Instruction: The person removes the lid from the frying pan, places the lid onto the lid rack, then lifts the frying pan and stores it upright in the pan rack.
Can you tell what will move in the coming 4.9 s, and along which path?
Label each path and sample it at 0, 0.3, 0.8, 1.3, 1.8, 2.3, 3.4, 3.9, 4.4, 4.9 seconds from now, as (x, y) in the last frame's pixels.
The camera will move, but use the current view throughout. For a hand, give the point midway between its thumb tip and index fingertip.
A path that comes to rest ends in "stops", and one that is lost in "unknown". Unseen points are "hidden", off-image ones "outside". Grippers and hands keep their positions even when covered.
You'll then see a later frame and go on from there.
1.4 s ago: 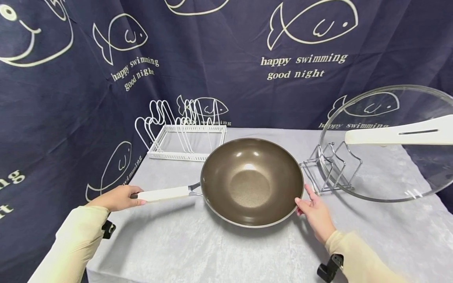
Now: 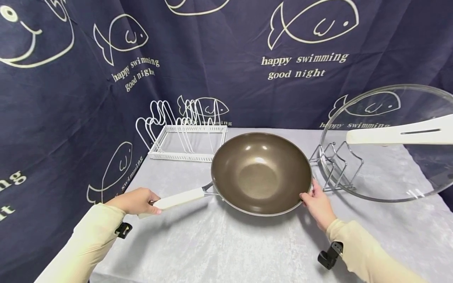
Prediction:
white frying pan with brown interior: (260, 175) (260, 175) (261, 171) (261, 167) (261, 167) (260, 165) (258, 161) (259, 158) (260, 154) (260, 150)
left hand: (165, 215) (165, 216) (170, 223) (180, 233) (185, 233) (208, 229) (241, 215) (251, 210) (258, 204) (263, 199)
right hand: (311, 185) (305, 192) (306, 186) (307, 179) (303, 185) (309, 180) (304, 178) (303, 176) (303, 170) (302, 168)

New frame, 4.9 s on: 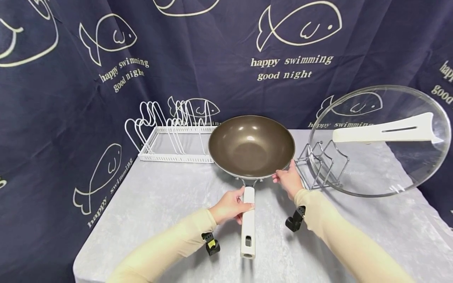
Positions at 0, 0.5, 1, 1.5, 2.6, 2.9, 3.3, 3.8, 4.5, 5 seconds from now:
left hand: (254, 197) (255, 188) (261, 190) (262, 189) (266, 190) (265, 191) (267, 191) (267, 191) (266, 192) (266, 196)
right hand: (291, 166) (281, 183) (267, 202) (258, 205) (253, 219) (249, 229) (252, 228) (253, 227) (254, 228) (253, 232)

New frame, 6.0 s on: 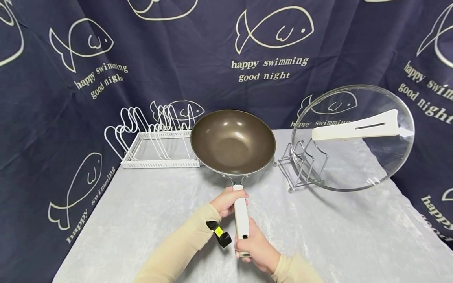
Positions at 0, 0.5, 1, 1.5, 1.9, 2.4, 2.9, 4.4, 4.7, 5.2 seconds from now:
white frying pan with brown interior: (233, 145) (232, 140) (234, 135) (235, 132) (234, 123) (224, 109) (213, 105) (206, 90) (208, 85) (206, 79)
left hand: (252, 197) (250, 194) (252, 190) (253, 183) (251, 175) (246, 174) (242, 172) (235, 173) (233, 175) (225, 174)
right hand: (241, 238) (240, 236) (240, 235) (240, 232) (237, 226) (237, 225) (235, 227) (229, 224) (227, 224) (218, 226)

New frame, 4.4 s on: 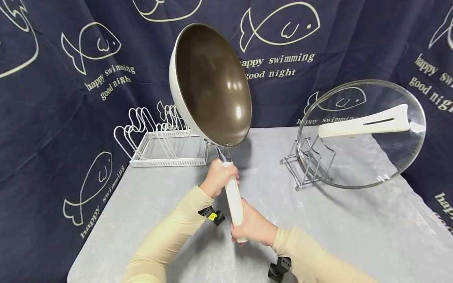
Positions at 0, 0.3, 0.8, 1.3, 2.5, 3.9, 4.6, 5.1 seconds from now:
white frying pan with brown interior: (211, 89) (212, 84) (211, 78) (201, 73) (187, 71) (175, 77) (175, 80) (175, 81)
left hand: (240, 171) (238, 173) (230, 172) (226, 166) (220, 164) (199, 162) stops
right hand: (234, 222) (232, 221) (224, 223) (223, 219) (222, 218) (198, 217) stops

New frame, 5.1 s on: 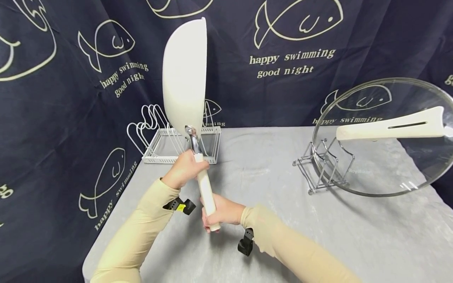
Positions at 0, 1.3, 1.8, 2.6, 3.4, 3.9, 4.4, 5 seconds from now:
white frying pan with brown interior: (185, 80) (184, 78) (185, 80) (192, 87) (193, 90) (194, 94) (196, 98) (197, 101)
left hand: (209, 165) (210, 152) (210, 152) (212, 157) (213, 162) (212, 165) (213, 166) (213, 169)
right hand: (206, 218) (207, 199) (206, 198) (208, 203) (204, 207) (204, 207) (204, 211) (204, 213)

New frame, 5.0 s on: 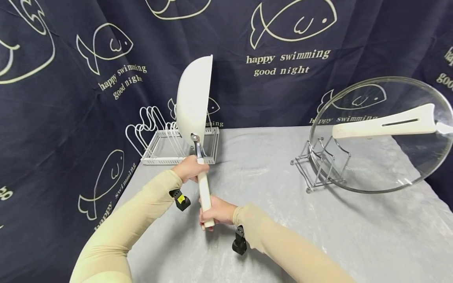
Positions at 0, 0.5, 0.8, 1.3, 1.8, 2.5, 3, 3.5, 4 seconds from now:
white frying pan with brown interior: (194, 102) (192, 103) (193, 105) (194, 108) (194, 109) (195, 113) stops

